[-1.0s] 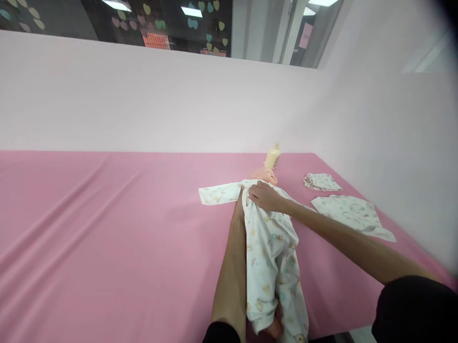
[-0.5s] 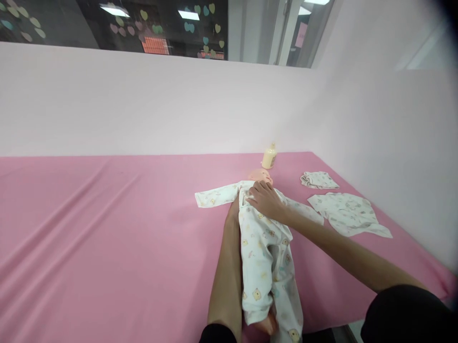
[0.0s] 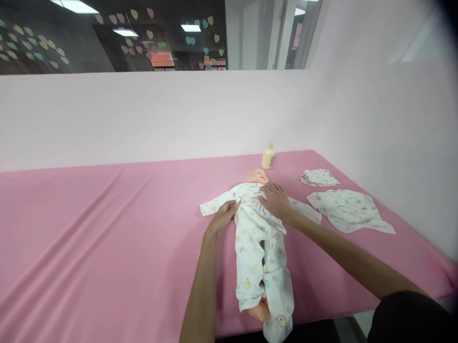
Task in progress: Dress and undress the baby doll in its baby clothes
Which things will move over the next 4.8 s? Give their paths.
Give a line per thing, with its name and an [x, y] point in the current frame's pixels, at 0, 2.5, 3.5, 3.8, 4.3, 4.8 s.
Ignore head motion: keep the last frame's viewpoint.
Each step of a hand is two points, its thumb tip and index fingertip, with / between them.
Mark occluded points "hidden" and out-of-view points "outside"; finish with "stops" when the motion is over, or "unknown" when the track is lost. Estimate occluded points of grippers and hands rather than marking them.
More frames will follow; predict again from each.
left hand: [239, 205]/[239, 208] [275, 201]/[268, 201] [250, 311]/[254, 292] [247, 311]/[254, 302] [250, 322]/[252, 319] [240, 208]/[241, 210]
right hand: [261, 195]/[260, 192] [275, 190]/[271, 190] [293, 222]/[293, 220] [287, 286]/[281, 275] [284, 209]/[283, 200] [292, 201]/[293, 207]

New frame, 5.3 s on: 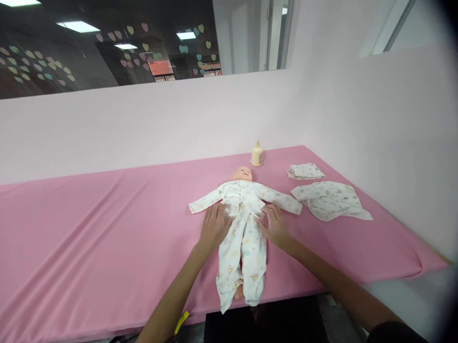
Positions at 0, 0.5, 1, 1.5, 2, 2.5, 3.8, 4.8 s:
left hand: [231, 217]/[229, 209] [229, 224]/[231, 224] [244, 202]/[244, 192] [244, 203]/[244, 195] [237, 182]/[243, 181] [235, 182]/[238, 183] [241, 191]/[241, 193] [238, 187]/[234, 191]
right hand: [259, 218]/[260, 217] [254, 223]/[257, 225] [239, 180]/[242, 179] [239, 183]/[238, 180] [244, 179]/[245, 185] [246, 179]/[246, 184] [247, 187]/[249, 192] [246, 197]/[246, 198]

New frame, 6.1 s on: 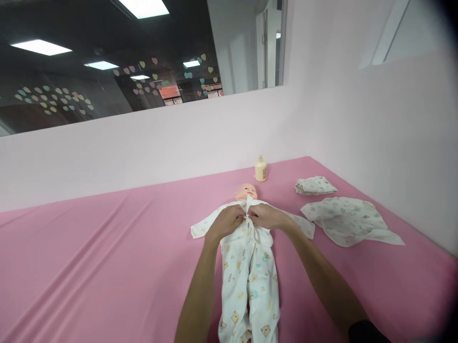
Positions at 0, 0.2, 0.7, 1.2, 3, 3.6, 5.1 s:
white printed baby shirt: [246, 227] [247, 227] [246, 216] [274, 216] [215, 236] [216, 239] [280, 218]
left hand: [240, 219]/[244, 224] [239, 218]/[243, 223] [231, 211]/[229, 217] [215, 213]/[211, 205] [209, 221]/[199, 226] [206, 221]/[198, 225] [266, 209]/[269, 211]
right hand: [253, 217]/[255, 222] [252, 215]/[255, 221] [260, 207]/[264, 212] [297, 197]/[297, 199] [232, 215]/[229, 204] [216, 220]/[211, 214] [307, 219]/[311, 227]

